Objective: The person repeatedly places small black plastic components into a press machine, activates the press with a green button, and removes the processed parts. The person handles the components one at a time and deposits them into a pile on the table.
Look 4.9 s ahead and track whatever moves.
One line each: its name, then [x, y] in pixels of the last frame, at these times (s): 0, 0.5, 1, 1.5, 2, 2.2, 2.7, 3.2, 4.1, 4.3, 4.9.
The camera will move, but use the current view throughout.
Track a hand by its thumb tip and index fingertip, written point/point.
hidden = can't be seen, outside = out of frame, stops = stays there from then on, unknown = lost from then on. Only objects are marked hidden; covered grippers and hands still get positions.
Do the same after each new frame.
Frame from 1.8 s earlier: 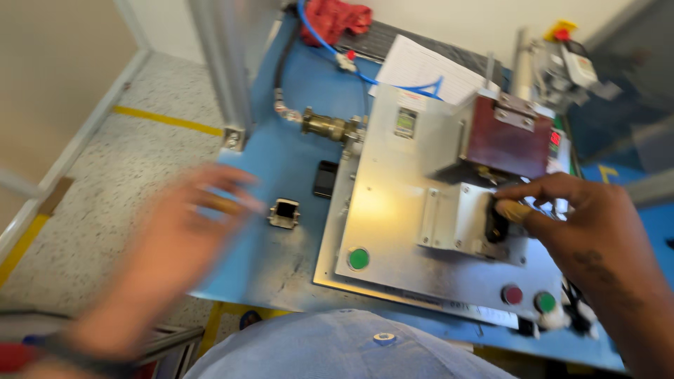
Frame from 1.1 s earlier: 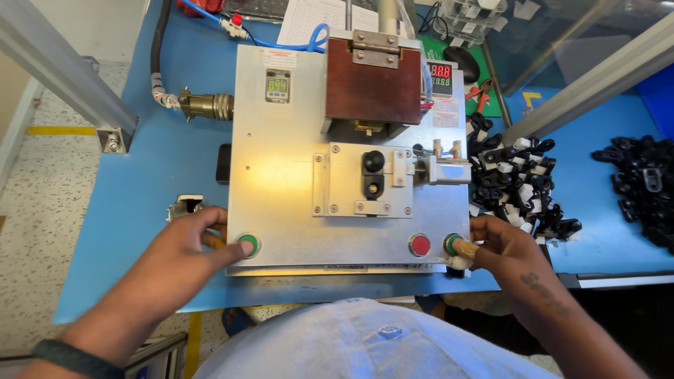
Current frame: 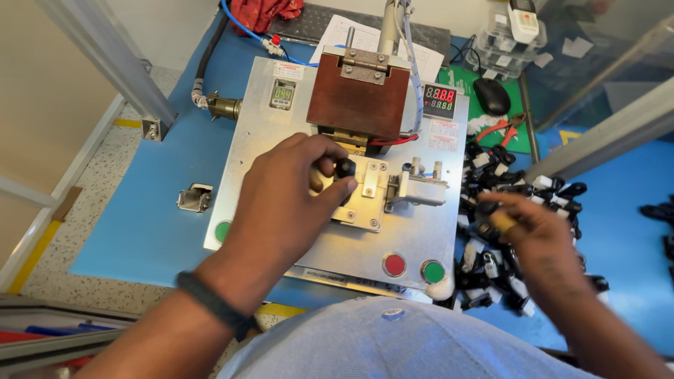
small black plastic component: [343, 179] [197, 172] [190, 216] [200, 223] [198, 225] [198, 228] [200, 228] [208, 225] [202, 223] [198, 225] [189, 224]
small black plastic component: [487, 218] [353, 179] [350, 185] [352, 189] [352, 189] [352, 189] [351, 189] [352, 183] [348, 187] stops
left hand: [353, 186]/[341, 156] [195, 170]/[182, 159] [205, 220]/[210, 213] [237, 230]/[233, 225] [236, 241]/[233, 225] [236, 255]/[230, 222] [229, 253]/[225, 213] [224, 251]/[225, 211] [238, 230]/[234, 226] [238, 233]/[232, 229] [233, 229]/[215, 208]
right hand: [490, 220]/[480, 198] [333, 171]/[339, 149] [332, 184]/[338, 155] [446, 286]/[451, 277] [443, 249]/[458, 226] [367, 206]/[377, 167] [341, 174]/[353, 170] [341, 168]/[351, 162] [439, 287]/[440, 277] [438, 278]/[440, 273] [453, 265]/[449, 258]

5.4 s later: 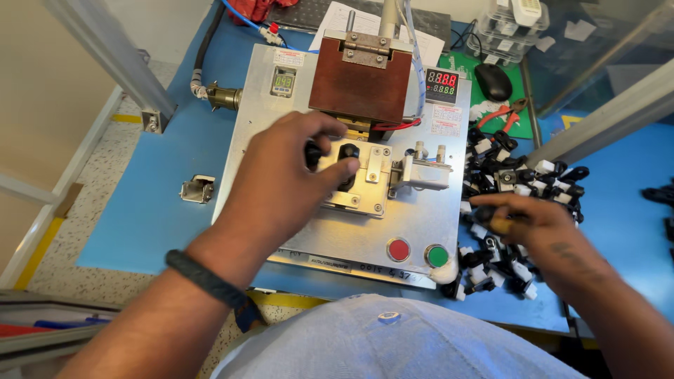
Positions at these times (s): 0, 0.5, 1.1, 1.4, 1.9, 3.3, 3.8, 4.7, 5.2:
small black plastic component: [312, 155] [226, 106] [176, 212] [182, 206] [187, 208] [137, 205] [166, 198] [184, 198] hidden
small black plastic component: [348, 166] [261, 117] [198, 207] [201, 203] [204, 205] [173, 197] [197, 198] [203, 198] hidden
small black plastic component: [484, 215] [362, 177] [351, 167] [346, 167] [346, 167] [359, 166] [361, 171] [344, 168] [344, 168]
left hand: [353, 170]/[341, 138] [267, 116]/[255, 105] [221, 217]/[216, 209] [230, 218]/[222, 210] [233, 220]/[224, 214] [176, 203]/[184, 192] [207, 207]/[218, 201] [234, 218]/[223, 207] [235, 218]/[218, 210]
right hand: [491, 228]/[474, 207] [348, 169]/[350, 150] [335, 163]/[336, 134] [425, 230]/[456, 205] [434, 252]/[438, 252] [339, 149]/[342, 138] [347, 155]/[348, 141] [436, 255]/[438, 247] [442, 250]/[442, 243]

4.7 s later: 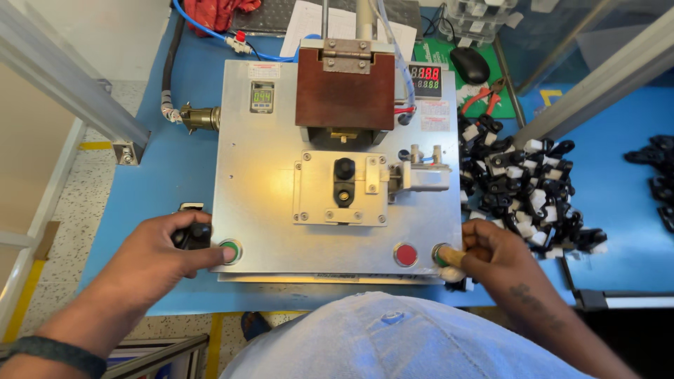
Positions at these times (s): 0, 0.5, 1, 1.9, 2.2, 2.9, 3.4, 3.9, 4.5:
small black plastic component: [343, 182] [343, 182] [343, 182] [273, 133] [179, 216] hidden hidden hidden hidden
small black plastic component: hidden hidden hidden [366, 177] [345, 180] [337, 186] stops
left hand: [237, 250]/[223, 239] [238, 250]/[218, 244] [231, 229]/[224, 228] [265, 138]/[243, 126] [167, 205]/[160, 202] [231, 254]/[213, 246] [232, 260]/[214, 254] [202, 249]/[196, 237] [177, 257]/[177, 244]
right hand: [446, 254]/[446, 245] [450, 247]/[448, 240] [458, 222]/[453, 206] [375, 176]/[372, 151] [341, 176]/[340, 155] [411, 226]/[436, 184] [448, 261]/[451, 250] [371, 191]/[377, 149] [330, 177]/[332, 161]

